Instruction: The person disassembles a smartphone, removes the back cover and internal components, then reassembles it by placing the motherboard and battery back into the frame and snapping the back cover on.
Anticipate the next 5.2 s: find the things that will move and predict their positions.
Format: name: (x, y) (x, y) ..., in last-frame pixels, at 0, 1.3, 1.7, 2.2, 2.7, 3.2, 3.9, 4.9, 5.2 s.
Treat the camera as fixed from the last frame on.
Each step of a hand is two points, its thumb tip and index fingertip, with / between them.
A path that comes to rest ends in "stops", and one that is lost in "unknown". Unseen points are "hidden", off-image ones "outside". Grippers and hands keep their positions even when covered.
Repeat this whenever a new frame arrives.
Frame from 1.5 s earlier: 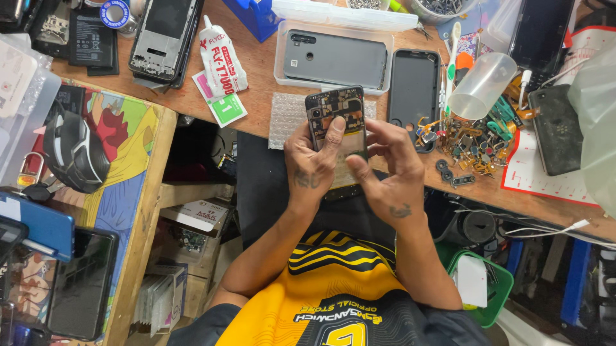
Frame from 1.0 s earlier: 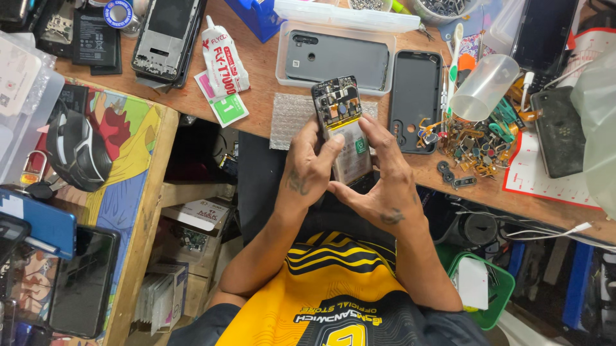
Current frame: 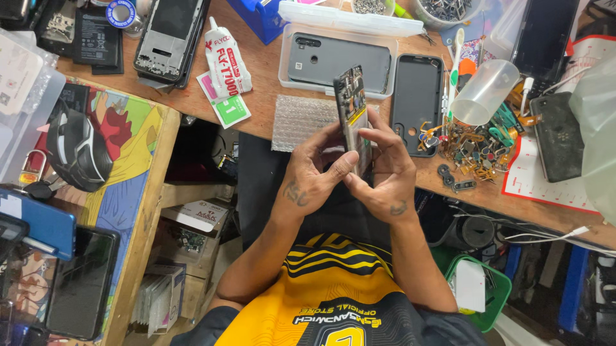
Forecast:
opened smartphone body with exposed battery: (354, 125) (302, 130) (302, 127) (301, 126) (296, 132) (299, 127) stops
teal back cover with grey inner side: (340, 62) (338, 58) (337, 56) (331, 40) (308, 116) (305, 116) (307, 120) stops
left hand: (354, 157)/(350, 121) (299, 129)/(304, 131) (300, 128)/(305, 131) (299, 126)/(305, 124) (277, 122)/(307, 117) (298, 123)/(315, 121) (297, 125)/(314, 122) (302, 128)/(316, 128) (300, 128)/(315, 130)
right hand: (345, 174)/(362, 131) (349, 83)/(355, 46) (351, 85)/(352, 51) (370, 52)/(364, 46) (346, 121)/(343, 110) (339, 121)/(344, 109) (340, 130)/(344, 120) (341, 137)/(345, 122) (340, 138)/(347, 124)

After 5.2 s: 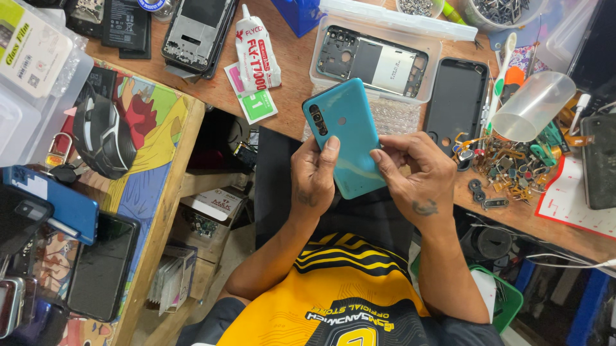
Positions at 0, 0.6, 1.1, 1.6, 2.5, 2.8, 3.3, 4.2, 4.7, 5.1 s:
opened smartphone body with exposed battery: (334, 140) (332, 141) (326, 132) (324, 128) (322, 120) (322, 117) (320, 119) stops
teal back cover with grey inner side: (346, 138) (339, 144) (333, 146) (452, 70) (413, 76) (428, 86) (430, 81) (461, 90) stops
left hand: (333, 139)/(347, 140) (331, 135)/(344, 138) (289, 140)/(319, 126) (317, 130)/(325, 130) (319, 119)/(327, 115) (319, 119)/(328, 112) (316, 119)/(324, 117) stops
right hand: (374, 153)/(383, 139) (368, 158)/(376, 145) (371, 160)/(372, 152) (469, 117)/(486, 111) (439, 117)/(440, 113) (449, 123)/(450, 120) (432, 111)/(437, 103) (414, 54)/(406, 53) (402, 60)/(405, 46) (403, 56)/(408, 47)

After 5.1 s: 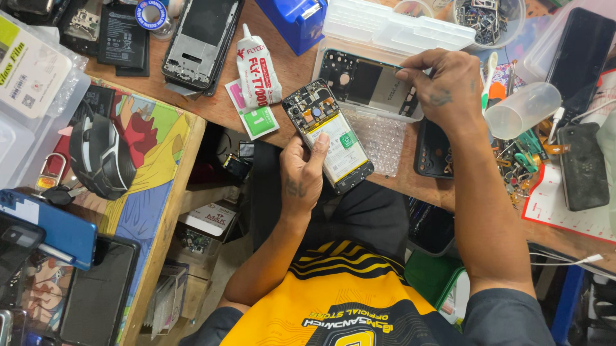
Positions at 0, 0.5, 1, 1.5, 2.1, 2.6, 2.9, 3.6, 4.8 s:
opened smartphone body with exposed battery: (328, 137) (331, 136) (335, 136) (344, 133) (343, 139) (335, 140) (325, 132) (321, 102) (324, 109)
phone midframe with teal rim: (371, 84) (382, 63) (381, 74) (361, 85) (341, 97) (332, 96) (316, 83) (326, 61) (323, 66)
left hand: (324, 135)/(329, 137) (330, 135)/(332, 139) (332, 135)/(277, 96) (337, 113)/(346, 118) (336, 110)/(333, 139) (326, 111)/(326, 137) (314, 101)/(314, 122) (328, 82)/(325, 89) (326, 85)/(320, 98)
right hand: (403, 72)/(406, 64) (427, 61)/(428, 48) (419, 72)/(423, 64) (399, 79)/(402, 68) (380, 82)/(383, 75) (387, 72)/(395, 69) (410, 98)/(416, 96) (392, 99)/(395, 96) (380, 105)/(381, 105)

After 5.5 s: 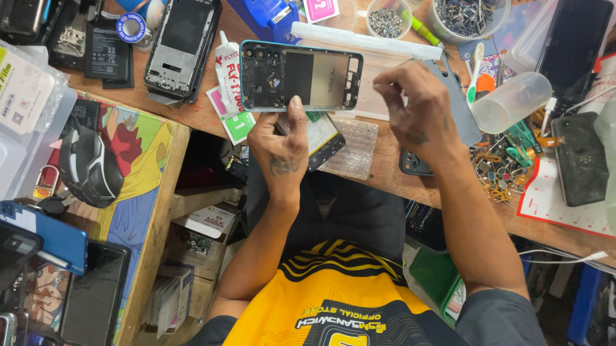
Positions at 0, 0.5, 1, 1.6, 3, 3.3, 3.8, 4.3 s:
opened smartphone body with exposed battery: (308, 125) (317, 134) (311, 131) (272, 134) (292, 156) (292, 156) (322, 171) (327, 174)
phone midframe with teal rim: (301, 77) (315, 90) (307, 86) (251, 85) (277, 114) (270, 114) (314, 130) (330, 134)
left hand: (298, 100)/(302, 112) (301, 110)/(310, 128) (293, 105)/(306, 126) (244, 110)/(258, 113) (270, 137)/(281, 145) (264, 140)/(275, 149) (305, 148)/(312, 166) (305, 150)/(317, 173)
right hand: (375, 86)/(379, 83) (388, 76)/(384, 74) (378, 87)/(375, 85) (382, 89)/(384, 88) (405, 116)/(417, 102) (462, 102)/(468, 93) (420, 144)/(444, 121) (363, 177)/(373, 117)

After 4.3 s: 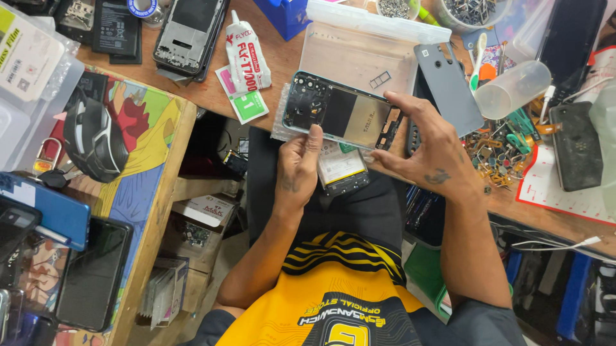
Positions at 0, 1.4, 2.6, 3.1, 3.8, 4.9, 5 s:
opened smartphone body with exposed battery: (337, 154) (338, 167) (345, 171) (345, 174) (349, 178) stops
phone midframe with teal rim: (343, 112) (346, 130) (348, 135) (349, 137) (356, 142) stops
left hand: (317, 128)/(326, 153) (318, 147)/(333, 169) (323, 148)/(339, 167) (325, 149)/(339, 172) (334, 153)/(339, 183) (337, 155)/(339, 183) (338, 156)/(343, 182)
right hand: (374, 155)/(389, 93) (351, 125)/(365, 119) (360, 137)/(350, 126) (357, 138)/(362, 130) (365, 117)/(365, 113) (357, 120)/(364, 113) (356, 119)/(363, 112)

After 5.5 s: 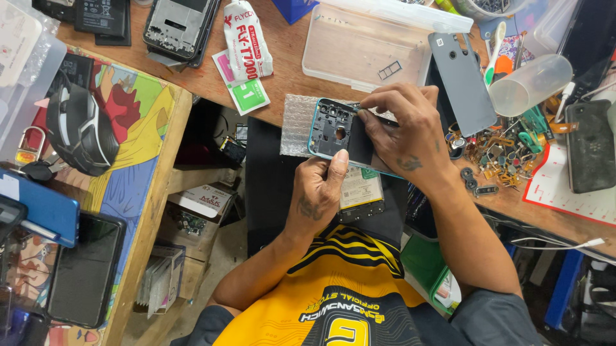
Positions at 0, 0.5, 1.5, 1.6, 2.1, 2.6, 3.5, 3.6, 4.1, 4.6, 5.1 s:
opened smartphone body with exposed battery: (357, 176) (358, 177) (348, 171) (348, 170) (339, 167) (325, 165) (306, 140) (306, 140) (320, 141) (333, 148) (337, 152)
phone midframe with teal rim: (365, 138) (365, 138) (356, 134) (356, 134) (353, 140) (334, 139) (308, 113) (307, 112) (323, 115) (345, 120) (348, 121)
left hand: (344, 153)/(347, 176) (345, 154)/(349, 178) (330, 146)/(343, 167) (328, 148)/(343, 165) (320, 142)/(337, 155) (311, 142)/(319, 145) (282, 125)/(285, 111) (281, 125)/(284, 109) (299, 125)/(308, 123) (321, 131)/(330, 145) (323, 132)/(334, 148)
right hand: (362, 116)/(368, 107) (362, 113)/(367, 110) (395, 116)/(393, 107) (395, 117)/(392, 110) (392, 122)/(388, 116) (430, 101)/(430, 90) (382, 147)/(374, 141) (382, 146)/(374, 141) (391, 140)/(395, 136) (349, 151)/(345, 142) (354, 151)/(342, 145)

